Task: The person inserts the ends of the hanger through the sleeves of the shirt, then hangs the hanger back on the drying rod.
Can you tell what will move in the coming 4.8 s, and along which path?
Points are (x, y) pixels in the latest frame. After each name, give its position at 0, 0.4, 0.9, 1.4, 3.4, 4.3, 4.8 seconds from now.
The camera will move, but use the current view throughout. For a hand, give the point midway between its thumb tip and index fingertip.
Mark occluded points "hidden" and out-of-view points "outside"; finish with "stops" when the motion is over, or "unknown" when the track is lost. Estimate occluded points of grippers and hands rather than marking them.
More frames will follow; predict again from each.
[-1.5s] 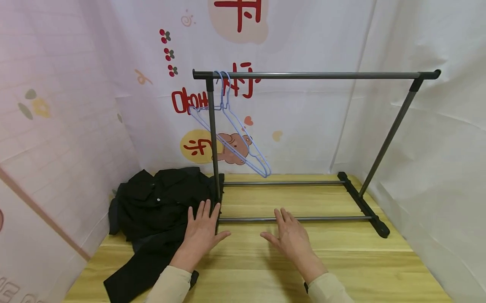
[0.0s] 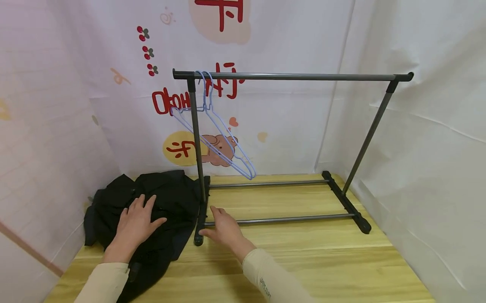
black button-up shirt: (152, 236) (152, 236) (152, 236) (139, 224) (210, 231) (210, 230) (220, 227)
left hand: (158, 209) (145, 200) (122, 196) (117, 207) (199, 202) (204, 202) (211, 208)
right hand: (206, 219) (198, 212) (191, 208) (185, 209) (267, 214) (246, 199) (246, 208)

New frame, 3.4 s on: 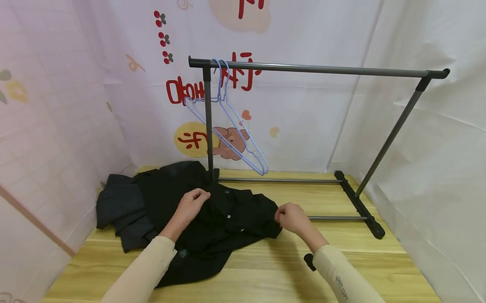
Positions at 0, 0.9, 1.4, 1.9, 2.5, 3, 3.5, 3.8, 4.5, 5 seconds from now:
black button-up shirt: (222, 227) (222, 226) (233, 224) (227, 230) (280, 199) (295, 217) (276, 220) (270, 218) (263, 231) (261, 232)
left hand: (209, 195) (213, 195) (220, 202) (212, 214) (277, 194) (304, 189) (236, 192) (217, 177) (224, 202) (226, 204)
right hand: (277, 212) (255, 195) (255, 204) (259, 213) (312, 163) (326, 160) (289, 186) (278, 190) (278, 211) (276, 210)

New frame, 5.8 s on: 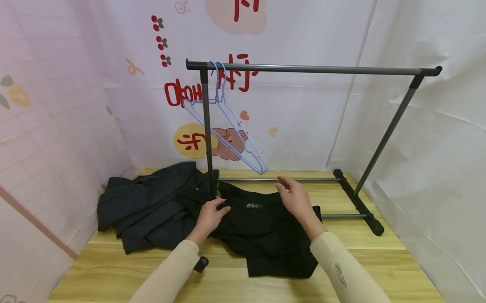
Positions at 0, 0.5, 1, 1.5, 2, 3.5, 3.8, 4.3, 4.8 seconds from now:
light blue wire hanger: (227, 130) (227, 130) (227, 129) (232, 122) (259, 120) (295, 183) (297, 197) (297, 208) (277, 204)
right hand: (277, 181) (261, 143) (249, 140) (260, 132) (287, 138) (333, 199) (339, 207) (340, 213) (319, 200)

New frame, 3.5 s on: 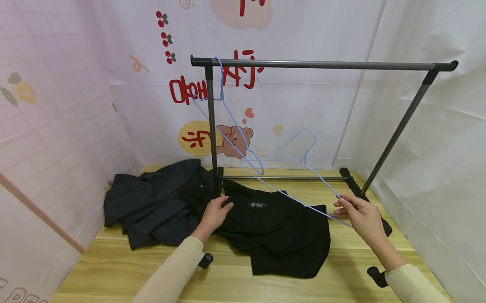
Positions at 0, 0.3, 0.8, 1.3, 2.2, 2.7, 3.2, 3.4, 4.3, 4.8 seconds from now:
light blue wire hanger: (301, 182) (302, 197) (303, 207) (282, 203) (258, 207) (252, 210) (264, 211) (266, 213) (272, 215) (287, 210)
left hand: (231, 201) (231, 201) (231, 200) (235, 200) (240, 195) (246, 194) (258, 193) (259, 195) (248, 204) (226, 207)
right hand: (340, 199) (346, 207) (346, 213) (325, 199) (297, 202) (287, 208) (265, 199) (266, 207) (271, 202) (287, 194)

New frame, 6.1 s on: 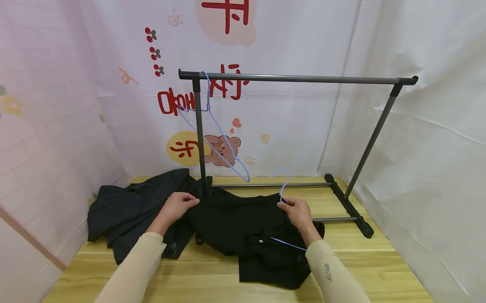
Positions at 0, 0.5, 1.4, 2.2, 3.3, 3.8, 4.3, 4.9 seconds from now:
black button-up shirt: (247, 231) (243, 233) (238, 230) (237, 229) (231, 226) (230, 225) (223, 223) (222, 226)
left hand: (197, 202) (183, 219) (176, 205) (164, 217) (141, 215) (129, 223) (120, 196) (107, 209)

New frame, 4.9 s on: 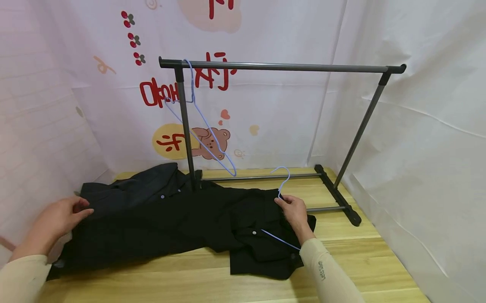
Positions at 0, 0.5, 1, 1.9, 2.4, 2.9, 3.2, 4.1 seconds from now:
black button-up shirt: (211, 221) (211, 222) (212, 223) (209, 228) (214, 233) (214, 229) (213, 227) (214, 224)
light blue wire hanger: (275, 214) (272, 213) (268, 209) (250, 211) (240, 212) (233, 207) (221, 201) (226, 192)
left hand: (89, 209) (165, 195) (189, 206) (207, 208) (231, 195) (222, 195) (210, 189) (216, 186)
right hand: (278, 199) (274, 197) (267, 193) (248, 195) (238, 199) (247, 200) (268, 196) (241, 213)

